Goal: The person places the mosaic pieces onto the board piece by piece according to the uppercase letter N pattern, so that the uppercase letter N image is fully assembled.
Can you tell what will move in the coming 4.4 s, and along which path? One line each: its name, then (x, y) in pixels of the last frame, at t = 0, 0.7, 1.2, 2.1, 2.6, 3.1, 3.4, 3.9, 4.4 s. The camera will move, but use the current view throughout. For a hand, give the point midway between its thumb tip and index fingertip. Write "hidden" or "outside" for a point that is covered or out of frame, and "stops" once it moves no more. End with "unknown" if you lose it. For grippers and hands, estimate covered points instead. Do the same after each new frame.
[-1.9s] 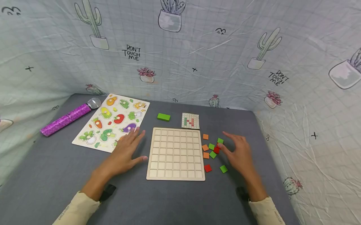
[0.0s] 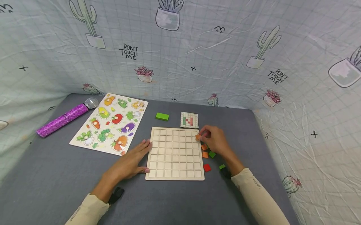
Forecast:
orange square tile: (198, 137) (184, 144) stops
orange square tile: (204, 148) hidden hidden (204, 147) (205, 147) (196, 146) (188, 149) (182, 151) (182, 152)
right hand: (198, 137) (183, 143) (183, 145) (202, 147) (202, 147) (196, 146) (188, 149) (183, 151) (183, 151)

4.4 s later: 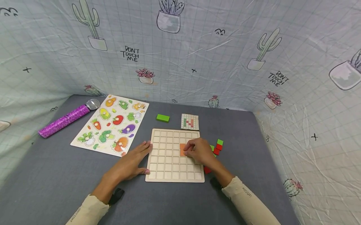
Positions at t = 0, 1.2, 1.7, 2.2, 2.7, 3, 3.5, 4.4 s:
orange square tile: hidden (206, 157) (205, 157) (193, 157) (183, 160) stops
right hand: (183, 153) (204, 157) (202, 157) (193, 157) (183, 159) (183, 160) (184, 159) (205, 169)

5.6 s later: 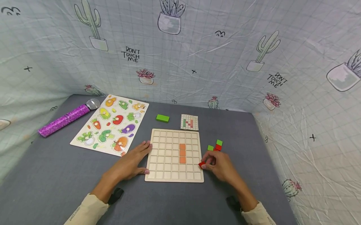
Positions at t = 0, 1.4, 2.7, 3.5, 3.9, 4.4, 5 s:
red square tile: (201, 164) (183, 167) stops
red square tile: (216, 152) (216, 152) (216, 152) (215, 152) (215, 154) (216, 155) (207, 153)
right hand: (201, 165) (184, 167) (213, 153) (214, 153) (215, 155) (215, 155) (206, 154)

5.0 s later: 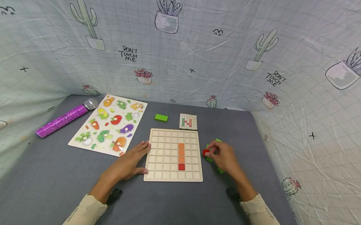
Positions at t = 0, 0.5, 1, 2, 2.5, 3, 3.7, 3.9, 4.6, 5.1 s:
red square tile: (206, 153) (192, 156) (182, 159) (174, 160) stops
right hand: (205, 153) (192, 156) (182, 159) (173, 159) (173, 159) (185, 153) (211, 149) (215, 148) stops

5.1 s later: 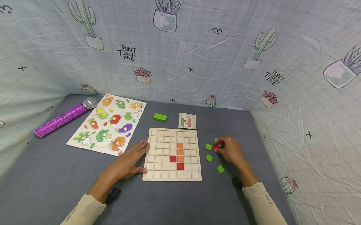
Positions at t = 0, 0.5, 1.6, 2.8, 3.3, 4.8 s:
red square tile: (216, 148) (216, 149) (189, 151) (168, 151) stops
right hand: (214, 148) (215, 150) (189, 151) (169, 150) (167, 151) (190, 148)

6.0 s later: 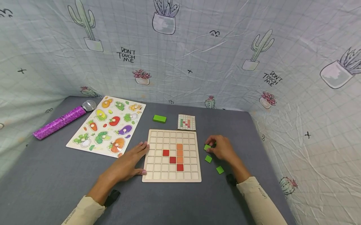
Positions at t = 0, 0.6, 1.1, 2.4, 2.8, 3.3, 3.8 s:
green square tile: (207, 148) (205, 147) (194, 144) (166, 145) (163, 144) (159, 146) (159, 146)
right hand: (205, 148) (203, 146) (194, 143) (165, 144) (163, 143) stops

